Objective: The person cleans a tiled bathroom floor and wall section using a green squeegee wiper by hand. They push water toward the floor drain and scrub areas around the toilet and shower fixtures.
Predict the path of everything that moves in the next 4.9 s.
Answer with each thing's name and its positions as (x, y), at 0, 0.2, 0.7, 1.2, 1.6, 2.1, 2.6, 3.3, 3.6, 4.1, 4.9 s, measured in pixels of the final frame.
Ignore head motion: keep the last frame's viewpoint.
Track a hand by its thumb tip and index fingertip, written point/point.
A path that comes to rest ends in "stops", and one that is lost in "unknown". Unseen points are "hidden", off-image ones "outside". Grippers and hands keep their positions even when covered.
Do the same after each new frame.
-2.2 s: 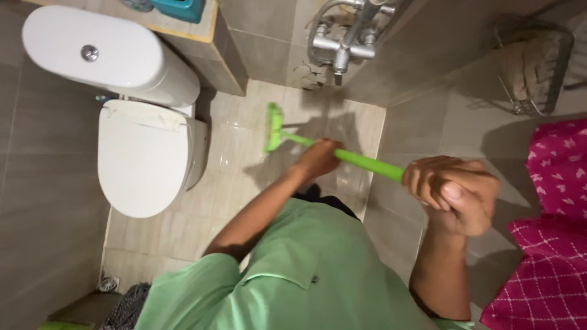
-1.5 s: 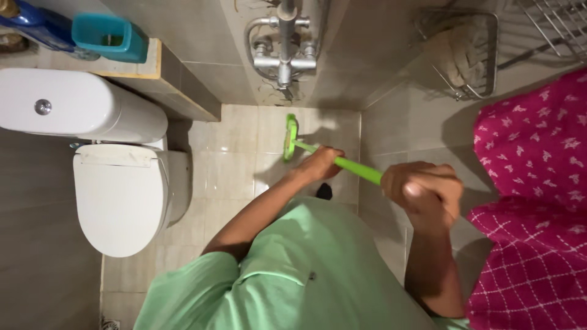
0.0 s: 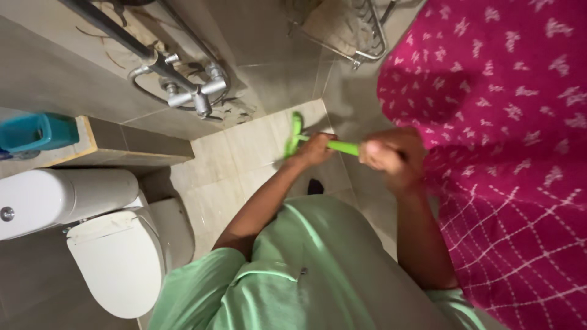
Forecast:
green long-handled floor squeegee: (334, 145) (347, 150) (332, 174) (336, 178) (363, 222) (335, 220) (332, 233) (373, 304) (347, 260) (366, 316) (377, 329)
left hand: (332, 149)/(335, 143) (338, 154)/(343, 146) (321, 173)/(326, 171) (321, 172)/(324, 172) (338, 210)/(342, 206) (310, 201)/(316, 200) (306, 209)/(308, 206) (342, 263)/(342, 260) (331, 232)/(332, 230) (344, 279)/(342, 273) (351, 291)/(353, 289)
right hand: (372, 145)/(381, 165) (424, 163)/(421, 186) (379, 190)/(383, 211) (398, 238)/(386, 253) (464, 313)/(435, 325) (403, 287)/(385, 300) (403, 314)/outside outside outside outside outside

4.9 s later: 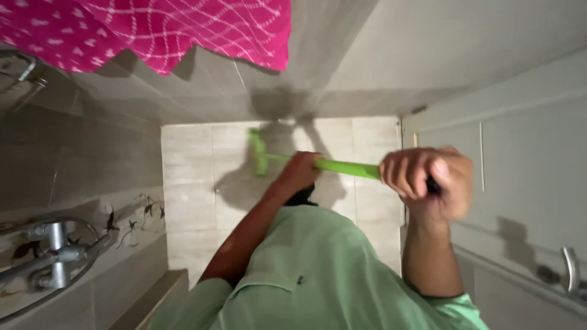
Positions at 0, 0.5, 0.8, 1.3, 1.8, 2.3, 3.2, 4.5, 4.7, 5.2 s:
green long-handled floor squeegee: (323, 164) (368, 166) (418, 178) (419, 167) (493, 195) (407, 214) outside outside outside (249, 329)
left hand: (318, 169)/(319, 166) (362, 165)/(364, 161) (398, 179)/(398, 175) (389, 165)/(388, 165) (446, 194)/(449, 191) (390, 207)/(393, 201) (305, 289)/(305, 292) (292, 297)/(291, 297) (297, 302)/(296, 304) (260, 297)/(261, 298)
right hand: (431, 163)/(415, 193) (444, 174)/(440, 199) (577, 205)/(542, 231) (554, 169)/(541, 193) outside (475, 247)/(484, 263) outside outside outside outside

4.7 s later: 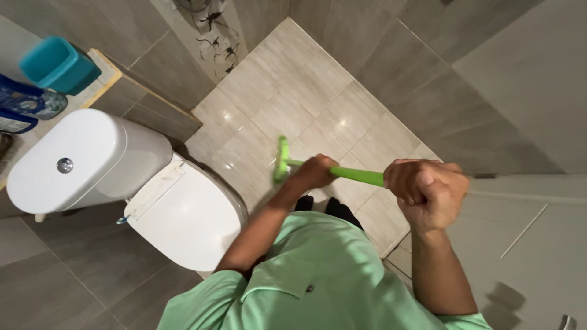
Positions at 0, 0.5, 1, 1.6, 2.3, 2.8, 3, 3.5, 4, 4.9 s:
green long-handled floor squeegee: (338, 171) (293, 149) (310, 130) (329, 72) (343, 43) (277, 60) (307, 56) (286, 50) (284, 33) (289, 54)
left hand: (335, 171)/(329, 173) (290, 153)/(288, 156) (309, 139)/(305, 142) (315, 94)/(312, 101) (327, 70)/(325, 70) (276, 83)/(275, 81) (302, 78)/(303, 80) (283, 78)/(285, 78) (284, 61)/(288, 57) (294, 91)/(300, 86)
right hand: (423, 174)/(417, 203) (345, 138)/(346, 164) (397, 103)/(398, 134) outside/(413, 33) outside (314, 12)/(330, 31) outside/(370, 23) outside/(349, 16) outside/(351, 7) outside/(370, 22)

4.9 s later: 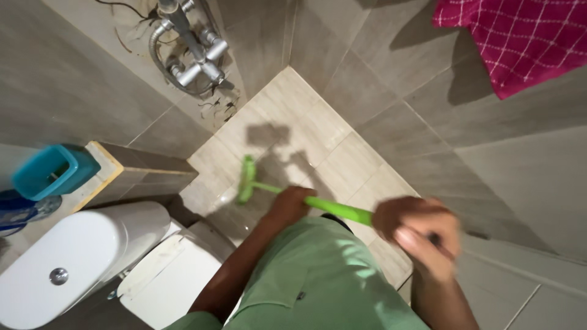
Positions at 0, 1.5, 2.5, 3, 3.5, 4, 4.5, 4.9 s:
green long-handled floor squeegee: (314, 202) (416, 233) (335, 264) (334, 308) (331, 316) (316, 324) outside outside
left hand: (309, 204)/(314, 199) (382, 222)/(381, 222) (326, 248)/(328, 246) (332, 278)/(336, 276) (335, 279)/(339, 279) (314, 285)/(316, 287) (318, 327)/(322, 326) (345, 329)/(349, 327)
right hand: (400, 234)/(412, 248) (548, 270)/(540, 294) (422, 306)/(425, 307) outside outside outside outside outside

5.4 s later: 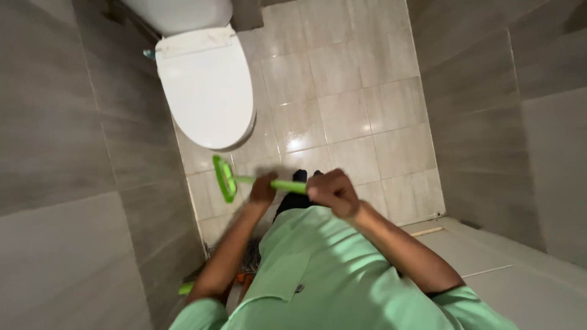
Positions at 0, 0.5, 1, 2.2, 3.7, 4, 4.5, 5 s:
green long-handled floor squeegee: (279, 184) (319, 186) (294, 172) (261, 197) (373, 114) (479, 95) (509, 107) (583, 93)
left hand: (277, 182)/(281, 176) (321, 180)/(325, 177) (297, 168)/(300, 158) (265, 191)/(270, 188) (355, 123)/(357, 124) (433, 108)/(439, 110) (455, 118)/(462, 117) (488, 106)/(491, 110)
right hand: (317, 189)/(335, 200) (407, 203)/(419, 223) (342, 166)/(362, 187) (313, 199)/(323, 204) (487, 79)/(469, 111) outside outside outside

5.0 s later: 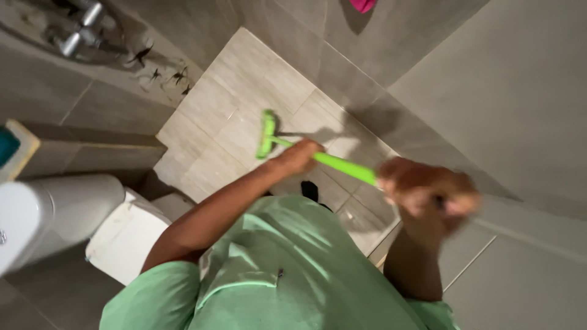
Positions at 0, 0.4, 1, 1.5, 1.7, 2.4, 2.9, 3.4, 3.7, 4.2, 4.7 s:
green long-handled floor squeegee: (322, 158) (244, 132) (258, 122) (301, 128) (302, 124) (333, 132) (315, 135) (398, 171) (380, 174) (470, 234) (343, 207)
left hand: (312, 159)/(319, 159) (243, 135)/(248, 138) (262, 135)/(268, 134) (303, 139)/(305, 138) (297, 132)/(301, 133) (319, 140)/(324, 126) (294, 154)/(294, 130) (379, 164)/(376, 163) (363, 170)/(361, 166) (432, 221)/(433, 218) (335, 194)/(336, 195)
right hand: (424, 192)/(423, 207) (276, 130)/(283, 149) (310, 126)/(314, 156) (319, 109)/(321, 143) (365, 134)/(359, 156) (409, 128)/(392, 154) (380, 137)/(369, 156) (483, 199)/(468, 218) (484, 197)/(478, 206) (566, 288)/(576, 307) (409, 231)/(408, 239)

